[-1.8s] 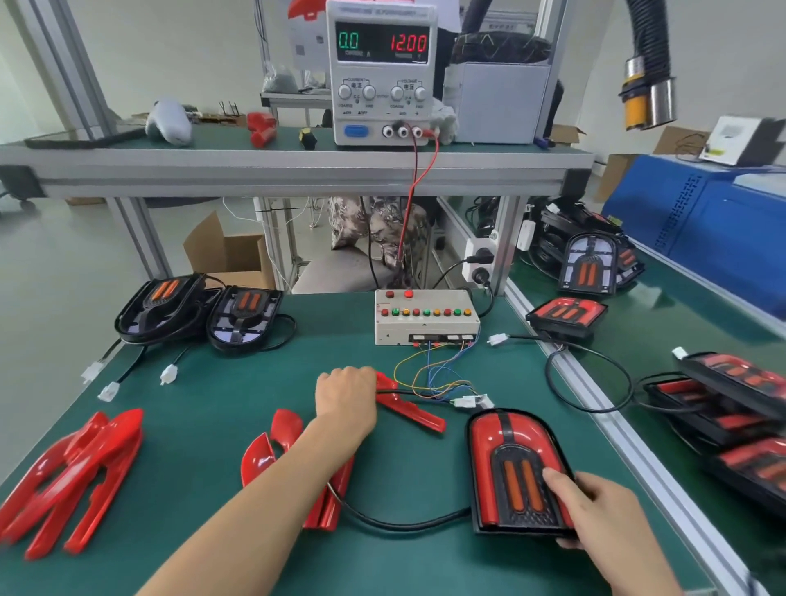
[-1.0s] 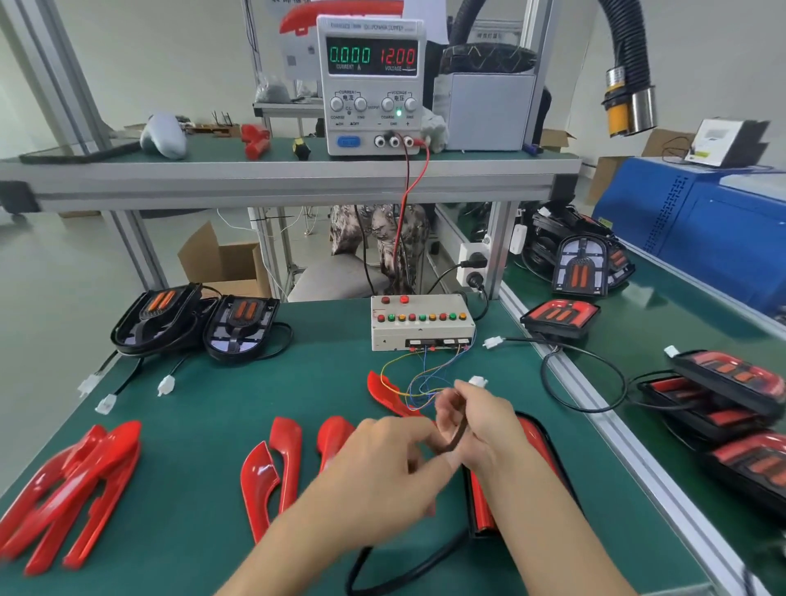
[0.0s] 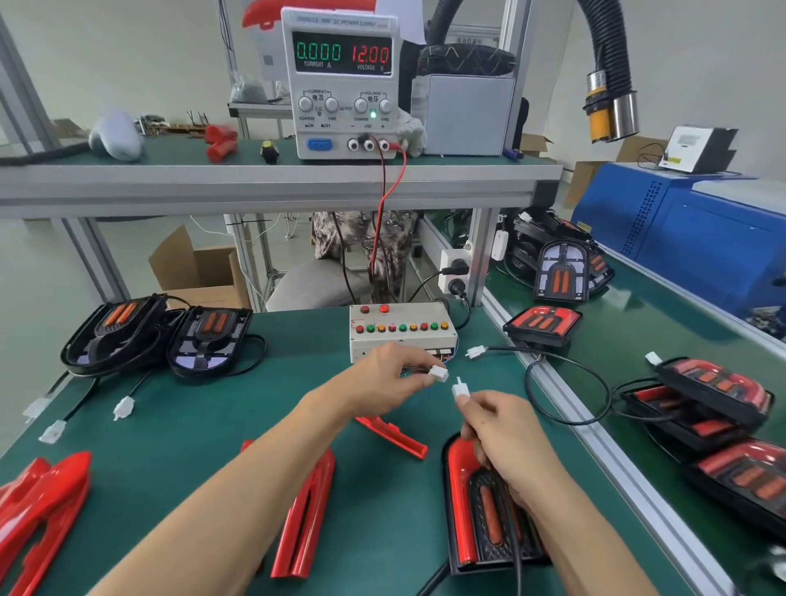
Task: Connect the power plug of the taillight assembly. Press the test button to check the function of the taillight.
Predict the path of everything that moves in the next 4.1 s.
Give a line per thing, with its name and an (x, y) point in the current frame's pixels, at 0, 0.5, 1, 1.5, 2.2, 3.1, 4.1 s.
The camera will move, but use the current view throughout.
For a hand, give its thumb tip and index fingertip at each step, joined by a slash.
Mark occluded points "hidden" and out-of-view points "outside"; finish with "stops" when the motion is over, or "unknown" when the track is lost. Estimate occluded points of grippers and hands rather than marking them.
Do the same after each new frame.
red and black taillight with cable: (489, 506) (489, 506) (489, 506) (489, 506) (520, 417) (465, 402) (472, 400)
white test connector with colored wires: (438, 372) (433, 387) (432, 392) (418, 392) (413, 424) hidden hidden
left hand: (434, 375)/(445, 371) (423, 382)/(441, 376) (422, 393)/(447, 391) (408, 393)/(430, 391) (409, 412)/(429, 411) (389, 339)/(388, 347) (367, 348)/(366, 336)
right hand: (460, 395)/(456, 419) (441, 394)/(438, 405) (436, 393)/(438, 418) (529, 426)/(533, 473) (550, 445)/(534, 450) (491, 436)/(481, 436) (511, 425)/(482, 435)

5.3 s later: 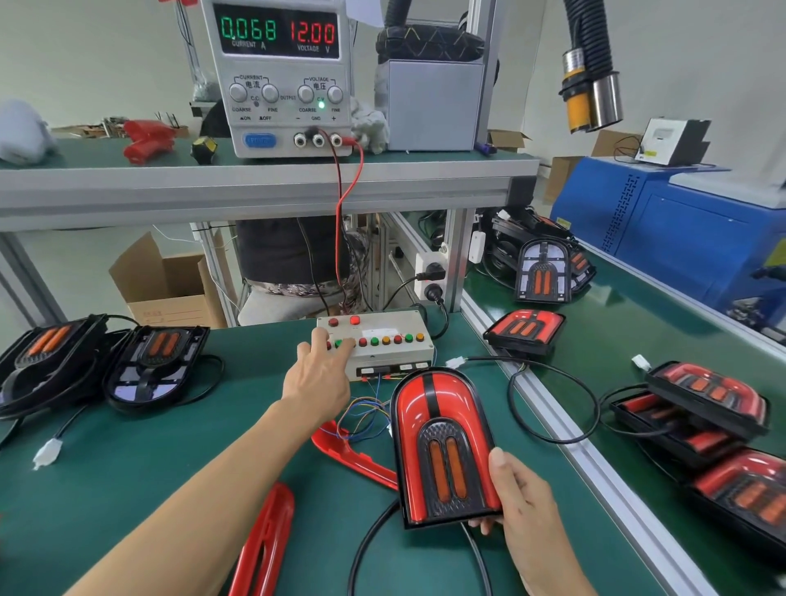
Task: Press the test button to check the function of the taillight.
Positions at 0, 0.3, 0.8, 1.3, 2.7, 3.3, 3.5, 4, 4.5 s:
red and black taillight with cable: (445, 449) (445, 447) (445, 448) (445, 447) (447, 445) (467, 436) (478, 433) (467, 449) (484, 448)
white test connector with colored wires: hidden hidden hidden hidden hidden (414, 429) (414, 429) (391, 456) (380, 453)
left hand: (337, 370)/(348, 335) (334, 374)/(349, 337) (333, 378)/(349, 338) (345, 364)/(348, 336) (376, 365)/(409, 329) (400, 346)/(391, 365) (410, 412)/(412, 396) (383, 445)/(386, 439) (362, 450)/(372, 445)
right hand: (491, 452)/(458, 471) (493, 454)/(458, 469) (490, 451)/(458, 473) (491, 449)/(457, 471) (491, 454)/(461, 468) (512, 446)/(473, 469) (524, 449)/(481, 466) (508, 440)/(475, 470) (448, 487)/(473, 449)

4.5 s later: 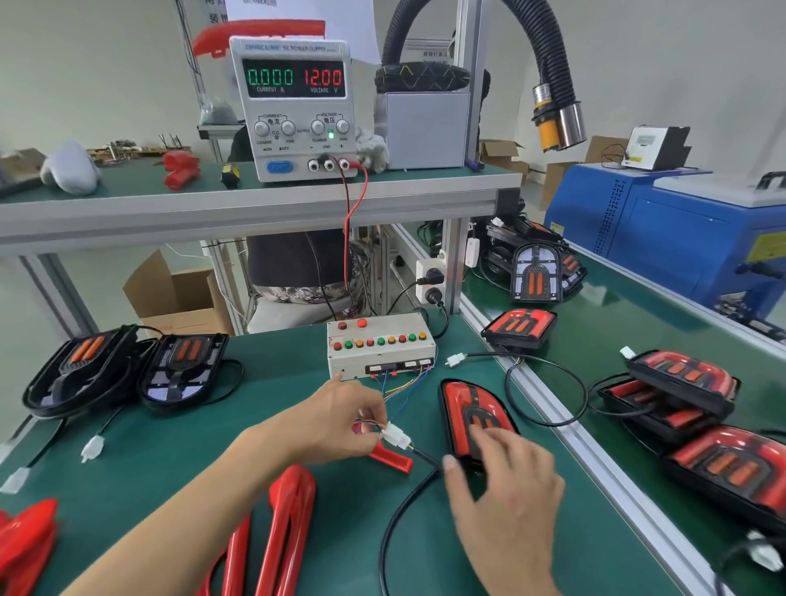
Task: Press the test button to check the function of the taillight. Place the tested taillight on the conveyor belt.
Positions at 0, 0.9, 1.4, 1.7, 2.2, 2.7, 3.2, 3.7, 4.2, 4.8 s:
red and black taillight with cable: (479, 420) (483, 424) (483, 424) (483, 424) (483, 424) (492, 431) (518, 491) (551, 540) (518, 379) (546, 376)
white test connector with colored wires: (391, 433) (394, 427) (397, 426) (394, 423) (401, 462) (415, 462) (431, 462) (448, 462) stops
left hand: (375, 431)/(383, 427) (391, 431)/(390, 435) (385, 431)/(388, 436) (381, 431)/(387, 437) (391, 444)/(398, 431) (485, 431)/(453, 460) (480, 469)/(467, 485) unknown
right hand: (450, 458)/(472, 428) (400, 435)/(403, 438) (399, 429)/(408, 438) (405, 437)/(401, 436) (465, 452)/(458, 425) (543, 421)/(535, 421) (538, 397)/(519, 390) (561, 379)/(537, 358) (511, 417)/(496, 417) (520, 430)/(518, 487)

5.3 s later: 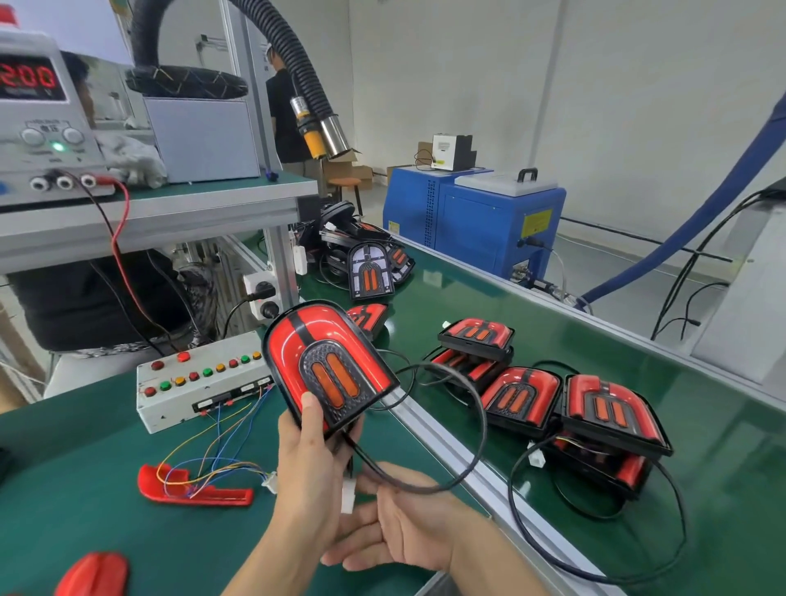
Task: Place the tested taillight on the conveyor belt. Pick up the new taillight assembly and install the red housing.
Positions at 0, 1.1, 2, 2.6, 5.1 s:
red and black taillight with cable: (329, 371) (420, 399) (543, 353) (516, 372) hidden
left hand: (305, 391)/(324, 391) (392, 422)/(414, 425) (444, 423)/(455, 413) (449, 438)/(464, 430) unknown
right hand: (352, 457)/(324, 506) (436, 445)/(410, 434) (528, 368)/(537, 384) (510, 366)/(510, 390) unknown

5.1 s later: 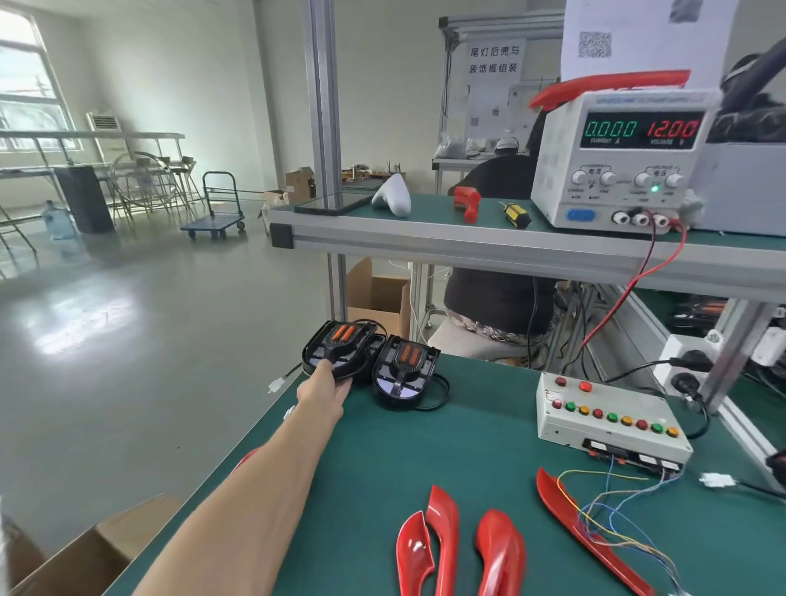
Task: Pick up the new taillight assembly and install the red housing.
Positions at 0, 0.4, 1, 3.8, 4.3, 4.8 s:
curved red plastic housing: hidden hidden (265, 486) (424, 476) (506, 525) (507, 522)

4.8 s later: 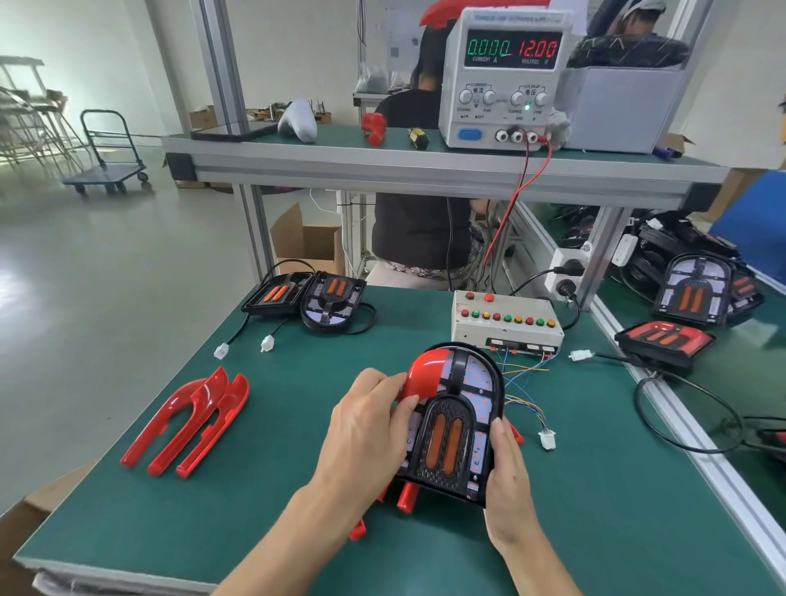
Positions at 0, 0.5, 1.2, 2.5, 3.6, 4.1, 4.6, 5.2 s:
black taillight assembly with exposed white panel: (448, 424) (446, 424) (442, 431) (475, 387) stops
curved red plastic housing: (416, 399) (418, 398) (410, 422) (439, 390) stops
left hand: (409, 392)/(410, 383) (415, 394)/(404, 407) (427, 407)/(427, 399) (449, 383)/(445, 367) (424, 351)/(443, 359) (414, 338)/(465, 352) (437, 344)/(448, 355) (431, 342)/(441, 355)
right hand: (490, 420)/(464, 403) (485, 414)/(455, 404) (480, 418)/(451, 405) (452, 443)/(446, 463) (441, 450)/(438, 455) stops

